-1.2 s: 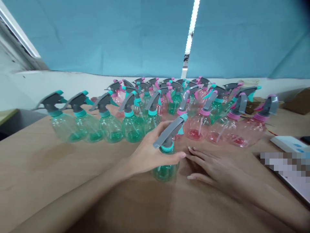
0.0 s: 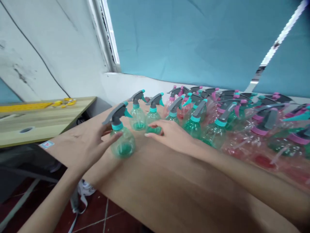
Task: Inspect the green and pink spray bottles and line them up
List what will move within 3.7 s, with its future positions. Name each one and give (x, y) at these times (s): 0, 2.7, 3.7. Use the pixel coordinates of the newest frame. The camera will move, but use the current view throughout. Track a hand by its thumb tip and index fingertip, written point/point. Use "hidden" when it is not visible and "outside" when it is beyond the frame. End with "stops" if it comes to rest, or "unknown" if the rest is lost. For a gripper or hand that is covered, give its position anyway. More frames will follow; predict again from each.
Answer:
green spray bottle with grey trigger head: (121, 135) (125, 109) (125, 109)
green spray bottle with grey trigger head: (138, 114) (138, 119) (200, 177)
left hand: (124, 131)/(122, 127) (116, 110)/(113, 106) (233, 172)/(245, 153)
right hand: (148, 135)/(149, 128) (131, 120)/(134, 117) (189, 188)/(191, 167)

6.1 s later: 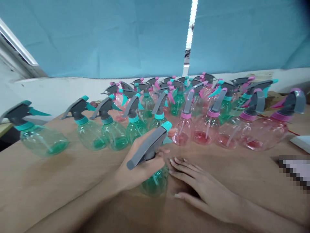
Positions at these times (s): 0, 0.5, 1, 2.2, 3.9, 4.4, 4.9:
left hand: (163, 158)/(172, 136) (161, 160)/(175, 134) (164, 158)/(176, 140) (161, 157)/(166, 148) (160, 161)/(168, 153) (160, 157)/(172, 145) (163, 157)/(175, 134)
right hand: (179, 197)/(170, 171) (183, 185)/(176, 162) (184, 185)/(177, 159) (186, 184)/(178, 159) stops

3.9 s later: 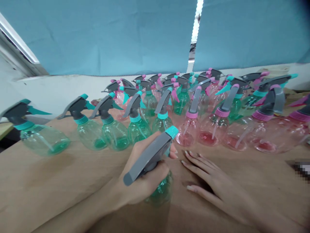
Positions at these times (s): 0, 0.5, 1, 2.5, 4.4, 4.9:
left hand: (164, 167)/(174, 158) (164, 162)/(178, 149) (167, 161)/(180, 136) (162, 158)/(174, 145) (160, 163)/(170, 158) (166, 156)/(168, 152)

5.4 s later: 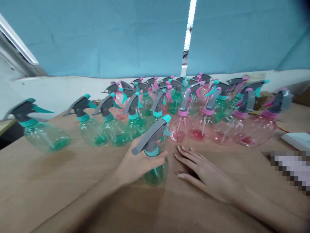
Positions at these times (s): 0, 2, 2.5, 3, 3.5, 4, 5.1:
green spray bottle with grey trigger head: (155, 158) (62, 140) (70, 136) (67, 131) stops
green spray bottle with grey trigger head: (91, 125) (91, 125) (91, 125) (84, 136) (74, 151) outside hidden
left hand: (167, 151)/(165, 131) (63, 134)/(64, 130) (69, 129)/(70, 123) (59, 134)/(52, 124) (45, 166)/(47, 152) (71, 218)/(87, 172) unknown
right hand: (182, 177)/(175, 155) (80, 133)/(88, 127) unknown

